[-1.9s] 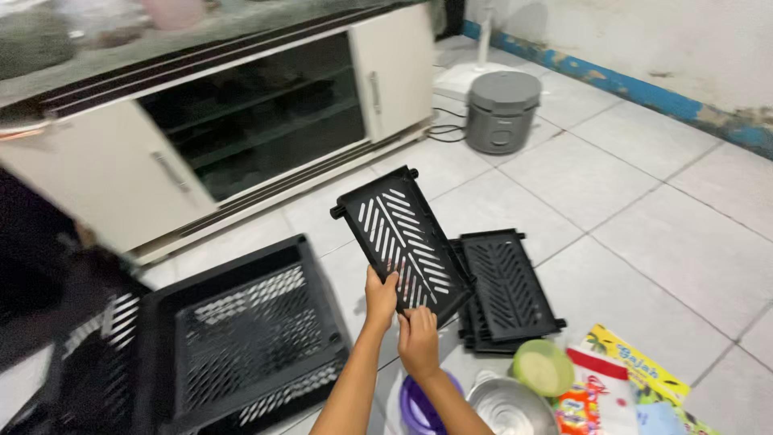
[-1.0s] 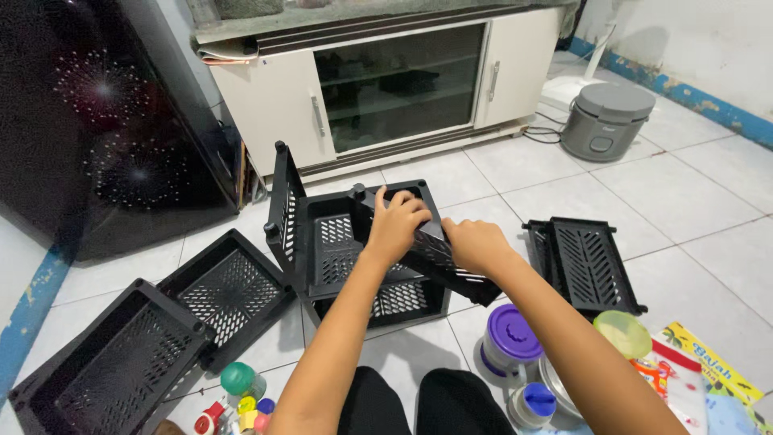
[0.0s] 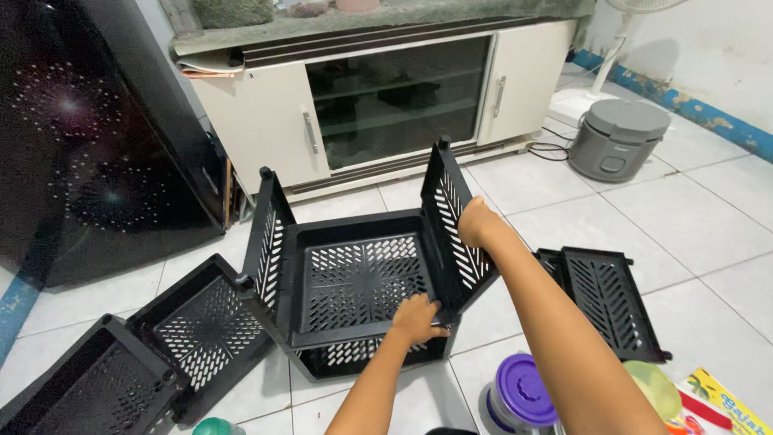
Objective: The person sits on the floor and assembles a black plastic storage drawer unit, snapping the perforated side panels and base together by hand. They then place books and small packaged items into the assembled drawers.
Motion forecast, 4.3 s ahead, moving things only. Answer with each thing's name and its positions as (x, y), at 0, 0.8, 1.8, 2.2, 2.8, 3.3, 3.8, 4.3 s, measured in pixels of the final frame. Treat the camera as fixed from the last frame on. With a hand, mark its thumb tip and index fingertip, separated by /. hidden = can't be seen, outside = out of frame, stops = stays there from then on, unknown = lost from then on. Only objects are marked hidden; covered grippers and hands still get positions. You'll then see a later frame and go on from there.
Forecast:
left hand: (448, 335)/(437, 307) (440, 333)/(440, 289) (435, 227)/(429, 219) (445, 211)/(438, 202) (447, 203)/(447, 199) (445, 212)/(425, 198) (350, 316)/(343, 313) (357, 314)/(348, 308)
right hand: (468, 227)/(480, 210) (462, 228)/(467, 182) (468, 193)/(460, 205) (443, 177)/(437, 181) (466, 194)/(470, 212) (460, 209)/(470, 208) (404, 306)/(420, 292) (412, 312)/(421, 287)

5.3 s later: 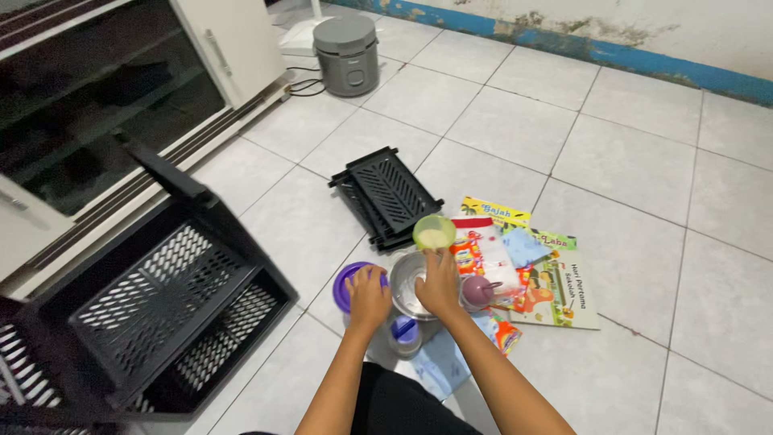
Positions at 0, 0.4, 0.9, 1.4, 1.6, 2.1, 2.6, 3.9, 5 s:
pink-lidded sippy cup: (477, 292) (489, 280) (458, 248) (397, 247) (409, 248) stops
white 'Hari Pertama Sekolah' book: (558, 294) (558, 294) (558, 294) (558, 294) (558, 294) (556, 291) (560, 277) (264, 297) (135, 295)
left hand: (386, 288)/(384, 272) (428, 293)/(423, 269) (428, 311)/(411, 274) (379, 291)/(351, 272) (406, 278)/(390, 255) (509, 290)/(515, 268) (519, 286)/(516, 264) (203, 320)/(207, 316) (159, 334)/(135, 334)
right hand: (420, 279)/(427, 248) (471, 278)/(475, 269) (464, 245)/(465, 234) (400, 258)/(392, 224) (418, 224)/(437, 207) (535, 290)/(533, 302) (550, 295)/(551, 303) (330, 275)/(325, 250) (195, 284)/(209, 262)

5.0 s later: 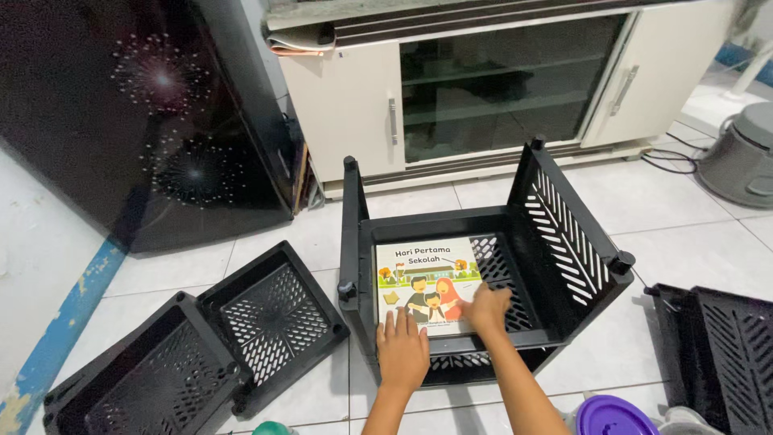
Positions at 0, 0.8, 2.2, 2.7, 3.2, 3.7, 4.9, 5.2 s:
white 'Hari Pertama Sekolah' book: (429, 285) (434, 360) stops
green 'Laba-Laba' spider book: outside outside outside outside outside (614, 396) (395, 293) (395, 293)
left hand: (423, 332)/(407, 315) outside outside outside outside (540, 416)/(527, 391) (531, 378)/(539, 362) outside
right hand: (459, 304)/(481, 293) outside outside outside outside outside (562, 396)/(564, 384) outside

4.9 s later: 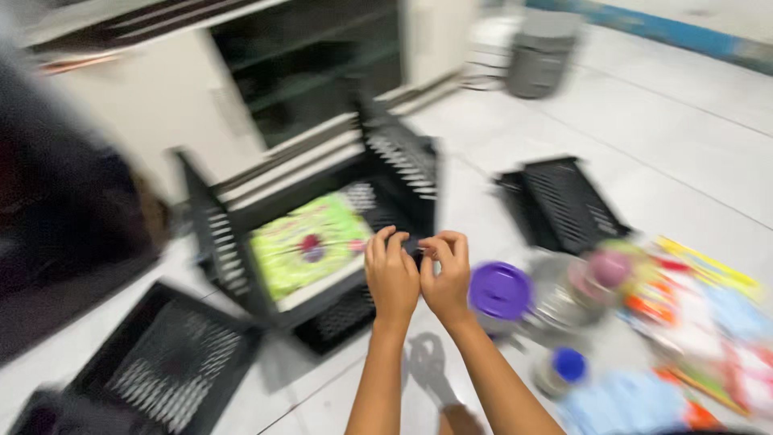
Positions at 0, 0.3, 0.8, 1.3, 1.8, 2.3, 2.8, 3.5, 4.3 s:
yellow 'Gajah' elephant book: (709, 268) (709, 268) (709, 268) (704, 281) outside outside (372, 261) (314, 238) (314, 245)
left hand: (403, 252)/(405, 238) (623, 294)/(632, 286) (704, 332)/(708, 314) (723, 337)/(709, 307) (740, 327)/(712, 277) (728, 298)/(712, 284) (335, 280)/(297, 264) (332, 269)/(302, 257) (334, 288)/(302, 265)
right hand: (426, 253)/(423, 243) (668, 293)/(665, 285) (734, 339)/(741, 340) (719, 297)/(726, 316) outside outside (439, 273)/(440, 244) (351, 243)/(368, 227) (352, 247)/(372, 223)

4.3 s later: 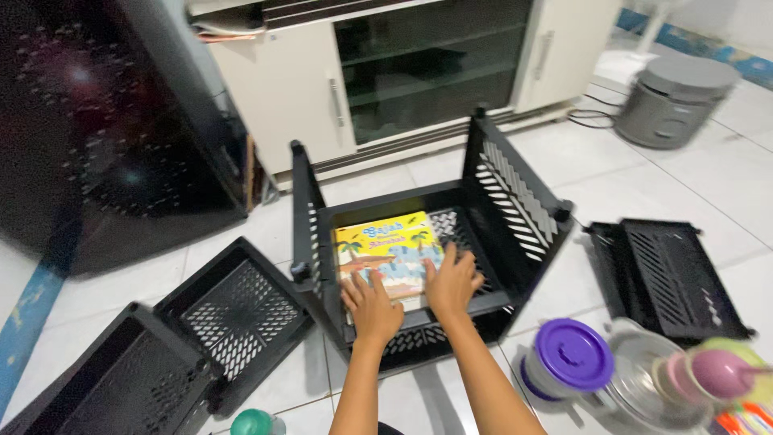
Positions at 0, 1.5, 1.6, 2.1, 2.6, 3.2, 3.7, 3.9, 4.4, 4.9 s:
yellow 'Gajah' elephant book: (389, 256) hidden hidden hidden (416, 251) stops
orange 'Magic Water Book': hidden outside outside outside outside (464, 251) (389, 249) (371, 248) (374, 261) (345, 265)
left hand: (397, 303)/(369, 271) outside outside outside outside (426, 297)/(426, 295) (374, 285)/(359, 268) (381, 285)/(366, 271) (396, 298)/(392, 280) outside
right hand: (424, 266)/(450, 245) outside outside outside outside (534, 314)/(556, 271) (406, 264)/(416, 241) (392, 264)/(403, 248) (407, 279)/(416, 254) outside

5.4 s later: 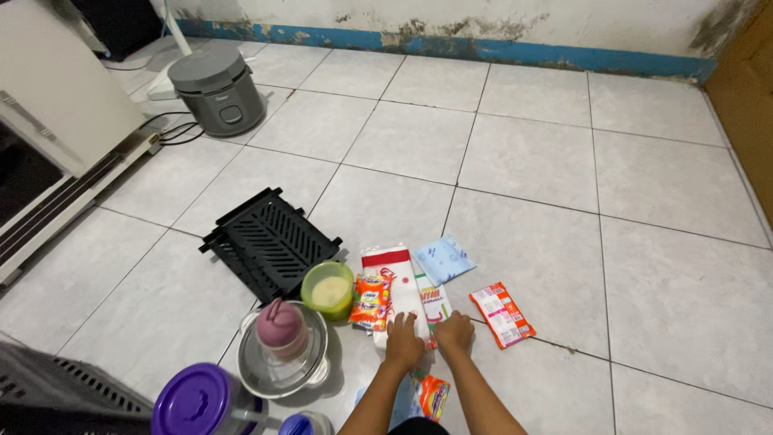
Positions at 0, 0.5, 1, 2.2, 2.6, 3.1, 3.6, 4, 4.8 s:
green and white 'Hijaiyah' book: (434, 304) (436, 302) (337, 299) outside outside outside stops
white and red plastic bag pack: (396, 290) (396, 290) (396, 290) (396, 290) (396, 290) (396, 290) (396, 290) (397, 295) (388, 338)
left hand: (419, 341)/(412, 315) (432, 342)/(409, 315) (299, 324)/(296, 314) outside outside outside (369, 357)/(366, 343) (385, 354)/(378, 345) (373, 332)/(378, 313)
right hand: (443, 322)/(452, 319) (437, 312)/(448, 313) (355, 328)/(361, 292) outside outside outside/(112, 434) (412, 315)/(431, 307) (412, 320)/(425, 330) (418, 344)/(407, 312)

